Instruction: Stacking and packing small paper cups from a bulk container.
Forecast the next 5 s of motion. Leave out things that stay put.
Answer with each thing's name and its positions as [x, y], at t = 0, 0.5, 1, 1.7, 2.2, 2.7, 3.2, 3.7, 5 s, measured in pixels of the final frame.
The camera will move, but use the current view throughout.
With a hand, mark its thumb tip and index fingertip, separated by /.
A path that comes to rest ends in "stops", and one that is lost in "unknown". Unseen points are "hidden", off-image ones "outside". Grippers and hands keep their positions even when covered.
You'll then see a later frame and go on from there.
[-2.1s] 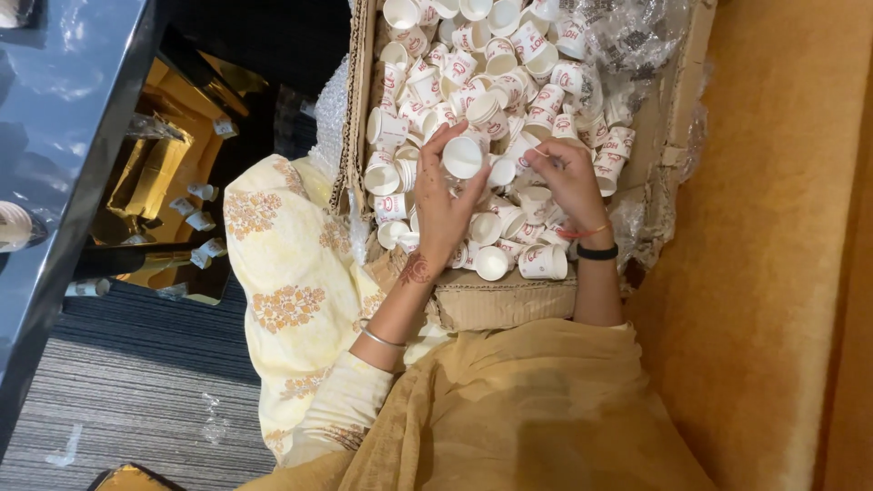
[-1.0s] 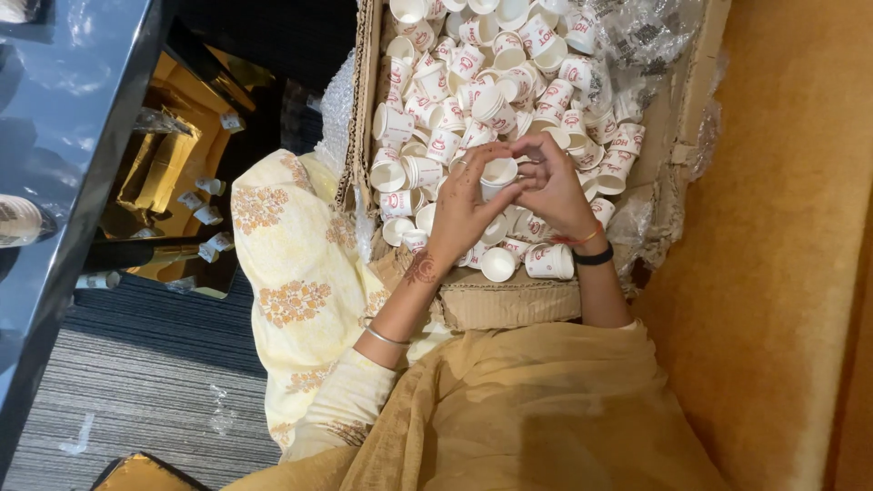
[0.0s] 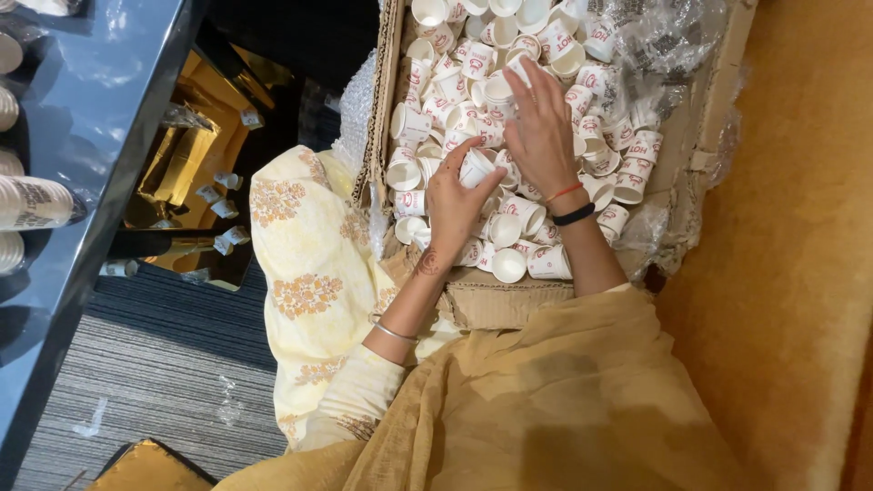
tall stack of white paper cups: [475, 169] [471, 167] [468, 166] [473, 168] [496, 180] [483, 170] [494, 173] stops
small red-printed paper cup: [518, 74] [491, 137] hidden hidden hidden hidden hidden hidden hidden
small red-printed paper cup: hidden hidden hidden [550, 134] [504, 176] hidden hidden hidden hidden
left hand: [503, 170]/[478, 138] [499, 169]/[465, 134] [494, 164]/[470, 140] [500, 164]/[474, 138] [525, 197]/[506, 148] [513, 178]/[486, 143] [519, 184]/[494, 141] [512, 176]/[489, 141] [514, 185]/[490, 146]
right hand: [507, 124]/[510, 79] [506, 129]/[504, 127] [526, 127]/[509, 118] [548, 135]/[542, 112] [518, 163]/[508, 136] [515, 156]/[505, 129] [508, 150]/[492, 114] [565, 140]/[580, 136] [567, 135]/[559, 127]

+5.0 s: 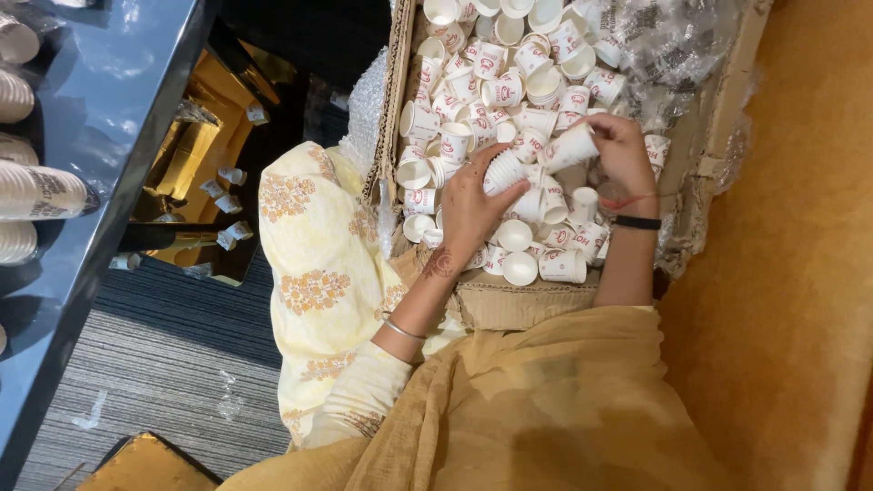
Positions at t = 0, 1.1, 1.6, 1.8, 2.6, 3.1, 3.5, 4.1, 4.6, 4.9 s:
tall stack of white paper cups: [502, 173] [507, 164] [480, 155] [481, 157] [487, 157] [496, 164] [501, 162] [497, 155] [500, 150] [505, 160]
small red-printed paper cup: hidden hidden hidden hidden [548, 142] [535, 125] hidden hidden hidden hidden
left hand: [526, 185]/[503, 145] [526, 180]/[503, 139] [497, 160]/[465, 131] [498, 161]/[468, 133] [502, 162]/[471, 136] [513, 180]/[488, 136] [518, 179]/[491, 143] [512, 172]/[481, 139] [507, 170]/[481, 135] [524, 178]/[516, 134]
right hand: [579, 136]/[571, 128] [549, 136]/[535, 130] [541, 164]/[541, 145] [565, 175]/[553, 158] [551, 156]/[554, 146] [559, 125]/[539, 127] [540, 135]/[524, 117] [537, 129]/[540, 129] [502, 174]/[506, 125] [501, 186]/[506, 118]

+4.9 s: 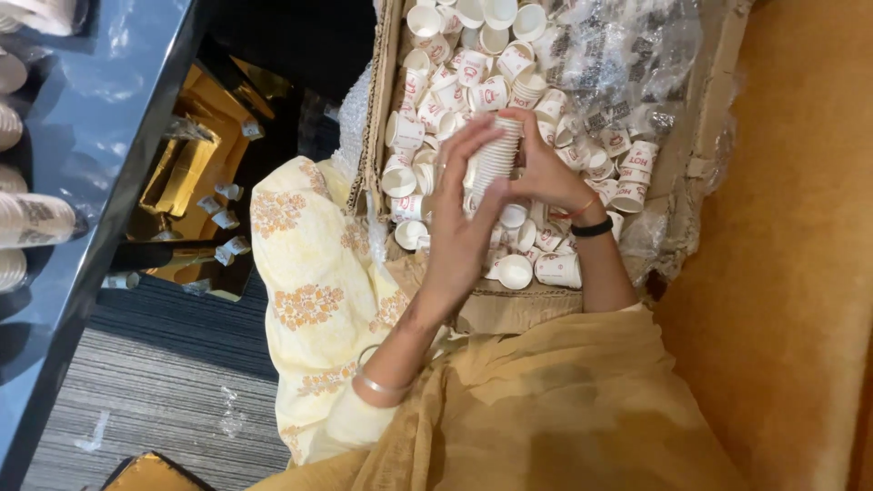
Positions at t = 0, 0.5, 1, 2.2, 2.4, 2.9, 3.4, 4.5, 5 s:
tall stack of white paper cups: [494, 164] [486, 161] [487, 163] [490, 165] [487, 165] [481, 166] [469, 184] [458, 180] [456, 178]
left hand: [508, 183]/[500, 139] outside [378, 303]/[391, 294] unknown
right hand: [490, 190]/[493, 122] [480, 192]/[493, 108] [481, 196]/[493, 111] [482, 197]/[496, 111] [489, 188]/[511, 102] [511, 146]/[487, 131] [521, 157]/[522, 131] [598, 127]/[621, 105] [652, 132]/[665, 96]

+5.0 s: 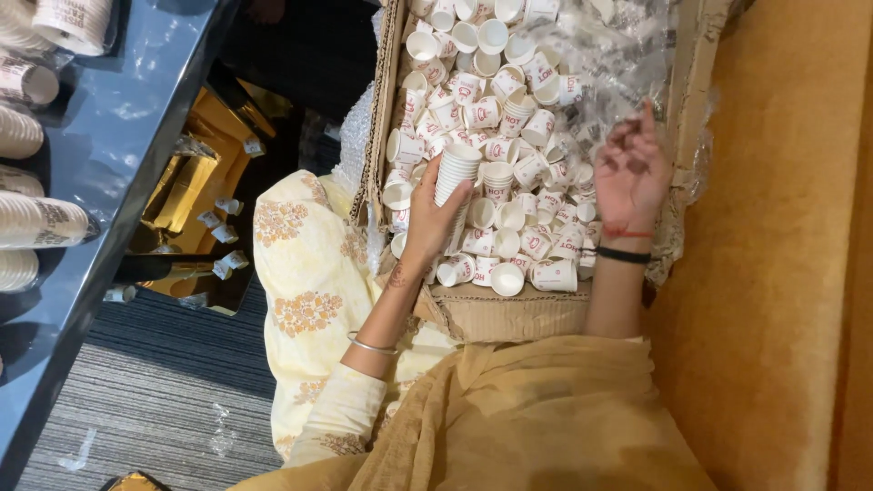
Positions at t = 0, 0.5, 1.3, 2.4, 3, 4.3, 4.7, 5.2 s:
tall stack of white paper cups: [454, 184] [457, 198] [464, 205] [617, 172] [627, 180] [625, 181] [631, 178] [602, 193]
clear printed plastic sleeve: [611, 116] [557, 149] [511, 144] [511, 144] [526, 141] [554, 112] [533, 142] [523, 142]
left hand: [469, 183]/[455, 154] [455, 181]/[468, 162] [470, 184]/[483, 159] [455, 129]/[431, 94] [495, 131]/[491, 134] [534, 92]/[550, 81] [489, 185]/[520, 162] [507, 211]/[537, 146]
right hand: [640, 138]/[652, 104] [647, 163]/[646, 155] [479, 240]/[537, 145] [566, 192]/[684, 160] [579, 188]/[697, 185] [574, 188]/[692, 180] [574, 190]/[703, 183] [554, 209]/[685, 200]

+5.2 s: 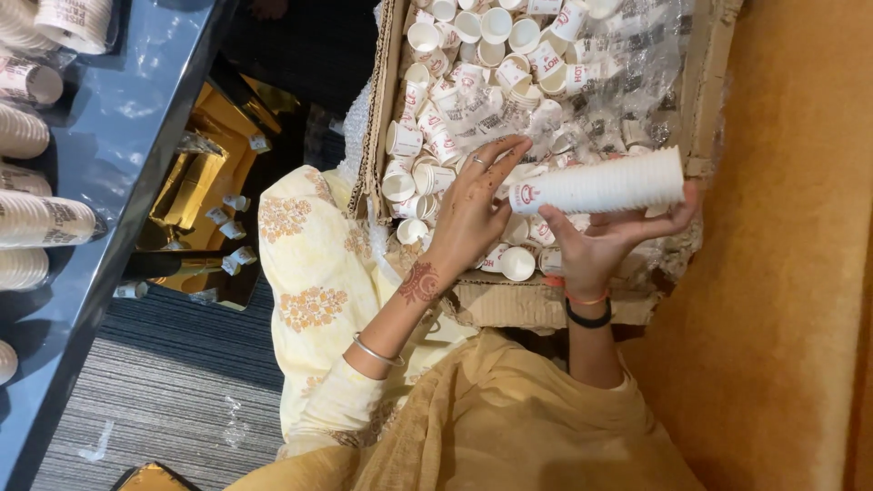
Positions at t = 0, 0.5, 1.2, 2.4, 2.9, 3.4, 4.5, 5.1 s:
tall stack of white paper cups: [597, 185] [536, 197] [556, 213] [505, 210] [239, 271] [32, 297] hidden hidden
clear printed plastic sleeve: [511, 130] [513, 159] [567, 200] [496, 209] [124, 347] outside hidden hidden
left hand: [503, 204]/[531, 138] [523, 226]/[561, 158] [538, 248]/[537, 165] [477, 240]/[352, 201] [268, 249]/[226, 237] [89, 287]/[7, 324] [506, 204]/[497, 166] [494, 202]/[491, 193]
right hand: [549, 202]/[682, 191] [524, 219]/[519, 193] [558, 202]/[580, 174] [567, 217]/[624, 198] [560, 194]/[594, 161] [584, 145]/[578, 142] [555, 177]/[556, 172] [570, 277]/[591, 216]

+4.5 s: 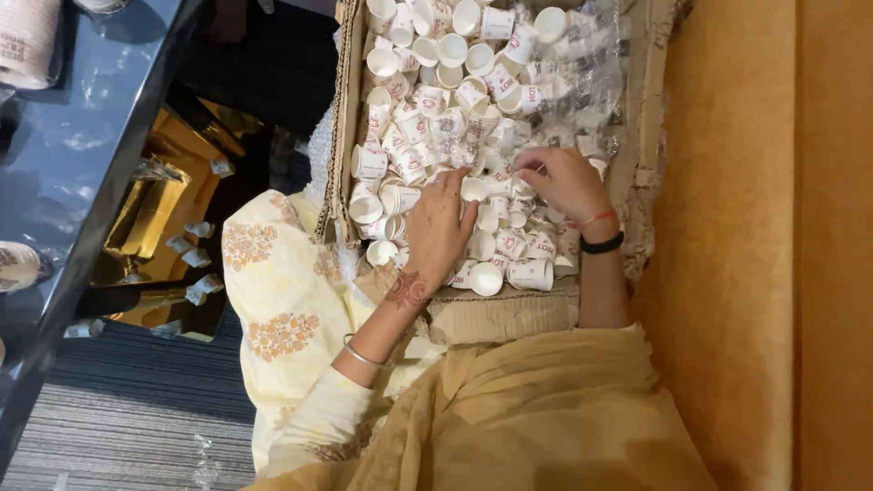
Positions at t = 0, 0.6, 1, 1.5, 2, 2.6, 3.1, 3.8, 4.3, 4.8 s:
short stack of white paper cups: hidden [532, 271] [517, 226] [490, 210] [441, 185] [488, 211] [492, 229] [432, 204] stops
small red-printed paper cup: hidden hidden hidden hidden hidden hidden hidden [502, 185] [474, 174] [483, 165]
left hand: [474, 202]/[463, 164] [461, 200]/[459, 192] [458, 195]/[456, 185] [504, 230]/[486, 171] [465, 197]/[426, 169] [485, 229]/[483, 187] [503, 251]/[499, 203] [458, 195]/[437, 185] stops
right hand: [521, 174]/[521, 168] [539, 271]/[557, 210] [502, 231]/[522, 196] [503, 204]/[483, 193] [502, 199]/[497, 184] [507, 204]/[491, 173] [498, 216]/[485, 173] [509, 182]/[508, 168] [487, 171]/[485, 160] [485, 175]/[495, 149]

